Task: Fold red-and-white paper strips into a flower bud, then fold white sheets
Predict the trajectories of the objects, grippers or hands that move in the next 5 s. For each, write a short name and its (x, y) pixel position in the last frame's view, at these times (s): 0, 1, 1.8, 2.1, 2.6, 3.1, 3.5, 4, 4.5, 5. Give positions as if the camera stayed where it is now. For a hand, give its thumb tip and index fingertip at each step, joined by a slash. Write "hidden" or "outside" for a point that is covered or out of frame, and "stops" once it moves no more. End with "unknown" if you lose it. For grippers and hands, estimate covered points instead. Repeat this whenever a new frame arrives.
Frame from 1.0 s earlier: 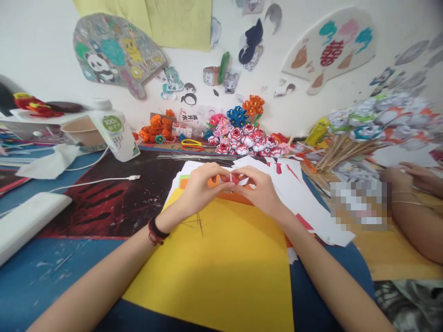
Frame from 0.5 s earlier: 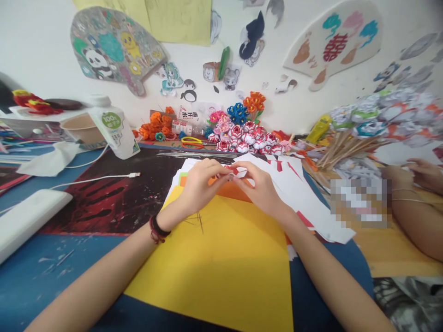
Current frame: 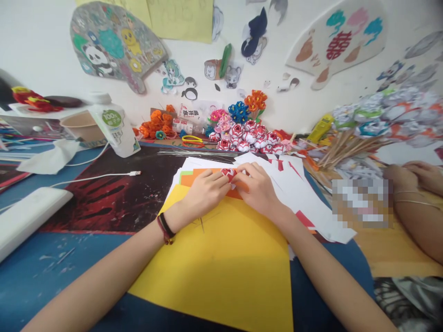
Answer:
red-and-white paper flower bud: (229, 176) (232, 176) (234, 179) (233, 183) (235, 174) (236, 180) (235, 179) (238, 177) (235, 175) (228, 171)
left hand: (229, 185)/(225, 190) (227, 183)/(228, 186) (229, 179)/(230, 185) (231, 180)/(232, 184) (232, 170)/(228, 174) (230, 170)/(224, 176) (227, 169)/(222, 170) (233, 175)/(236, 176) (230, 180)/(230, 182) (227, 181)/(230, 183)
right hand: (240, 182)/(234, 185) (242, 183)/(237, 185) (241, 179)/(238, 183) (240, 180)/(242, 186) (236, 179)/(230, 164) (230, 189)/(227, 172) (228, 188)/(226, 167) (230, 184)/(227, 167) (230, 181)/(231, 168) (236, 180)/(235, 172)

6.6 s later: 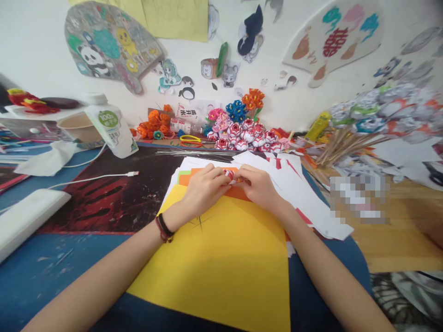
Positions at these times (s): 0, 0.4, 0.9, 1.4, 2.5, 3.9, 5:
red-and-white paper flower bud: (230, 176) (231, 180) (233, 175) (231, 182) (233, 177) (233, 169) (228, 164)
left hand: (231, 182)/(228, 185) (226, 179)/(227, 183) (231, 171)/(226, 175) (230, 171)/(225, 175) (229, 171)/(226, 173) (228, 180)/(228, 161) (228, 176)/(219, 165)
right hand: (241, 181)/(236, 184) (243, 179)/(235, 181) (228, 182)/(227, 164) (223, 191)/(220, 164) (229, 181)/(226, 158) (230, 179)/(233, 154) (232, 178)/(232, 152)

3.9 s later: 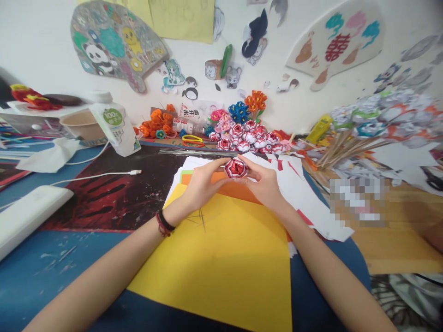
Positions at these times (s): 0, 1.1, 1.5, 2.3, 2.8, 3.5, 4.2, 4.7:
left hand: (232, 179)/(232, 161) (231, 176)/(223, 164) (231, 171)/(229, 164) (235, 174)/(237, 169) (234, 176)/(236, 169) (228, 175)/(231, 168) (233, 175)/(237, 167) (233, 180)/(232, 167)
right hand: (233, 179)/(237, 155) (237, 178)/(236, 152) (236, 181)/(233, 156) (236, 178)/(233, 163) (235, 180)/(232, 165) (235, 179)/(232, 167) (237, 177)/(234, 163) (233, 187)/(230, 157)

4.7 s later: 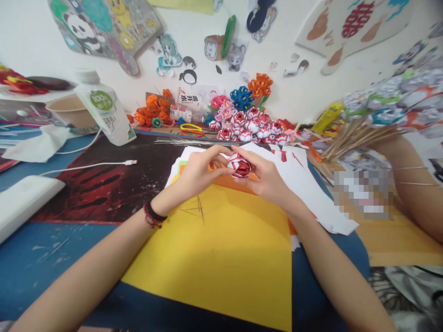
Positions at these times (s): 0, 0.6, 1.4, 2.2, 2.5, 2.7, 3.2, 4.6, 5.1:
red-and-white paper flower bud: (239, 166) (239, 169) (236, 160) (229, 165) (219, 162) (222, 163) (222, 169) (221, 173) (219, 175)
left hand: (234, 172)/(234, 157) (236, 172)/(236, 157) (230, 171)/(229, 151) (226, 171)/(218, 165) (219, 173)/(211, 162) (212, 166)/(214, 163) (215, 174)/(214, 176) stops
right hand: (235, 179)/(232, 146) (236, 179)/(232, 145) (240, 170)/(236, 144) (231, 172)/(230, 154) (223, 168)/(220, 151) (226, 170)/(221, 152) (222, 176)/(219, 160) (226, 176)/(221, 164) (217, 188)/(212, 165)

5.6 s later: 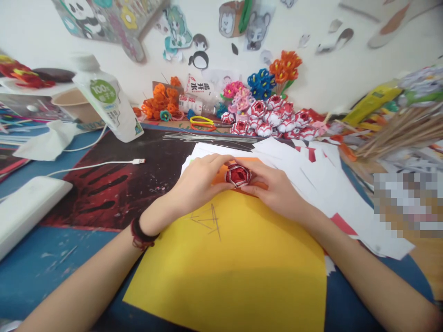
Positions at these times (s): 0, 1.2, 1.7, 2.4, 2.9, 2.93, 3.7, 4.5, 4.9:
red-and-white paper flower bud: (238, 175) (236, 174) (237, 175) (235, 176) (235, 176) (235, 176) (240, 172) (241, 167) (245, 167)
left hand: (232, 184)/(235, 163) (236, 173)/(224, 169) (236, 177)/(226, 170) (238, 179)/(236, 167) (240, 179)/(236, 168) (239, 179)/(236, 168) (240, 178)/(240, 171) (241, 174)/(239, 153) (249, 184)/(243, 154)
right hand: (241, 186)/(233, 160) (238, 187)/(234, 162) (242, 184)/(234, 162) (246, 186)/(231, 165) (246, 186)/(231, 162) (246, 187)/(231, 161) (242, 183)/(236, 157) (252, 170)/(243, 153) (256, 173)/(252, 159)

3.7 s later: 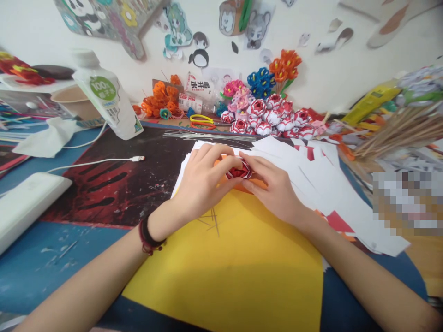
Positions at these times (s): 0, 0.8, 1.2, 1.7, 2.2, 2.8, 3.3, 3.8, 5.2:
red-and-white paper flower bud: (239, 170) (240, 165) (244, 165) (244, 173) (243, 168) (247, 172) (246, 170) (244, 168) (247, 164)
left hand: (239, 175)/(238, 168) (239, 172)/(238, 151) (247, 181)/(242, 152) (246, 185)/(246, 159) (247, 183)/(241, 157) (236, 180)/(243, 157) (237, 180)/(241, 159) (238, 177)/(239, 158) (238, 173)/(235, 173)
right hand: (241, 180)/(235, 155) (250, 167)/(242, 151) (254, 170)/(251, 156) (247, 182)/(247, 161) (250, 181)/(251, 159) (246, 181)/(254, 168) (252, 174)/(247, 155) (252, 174)/(245, 152) (244, 182)/(245, 154)

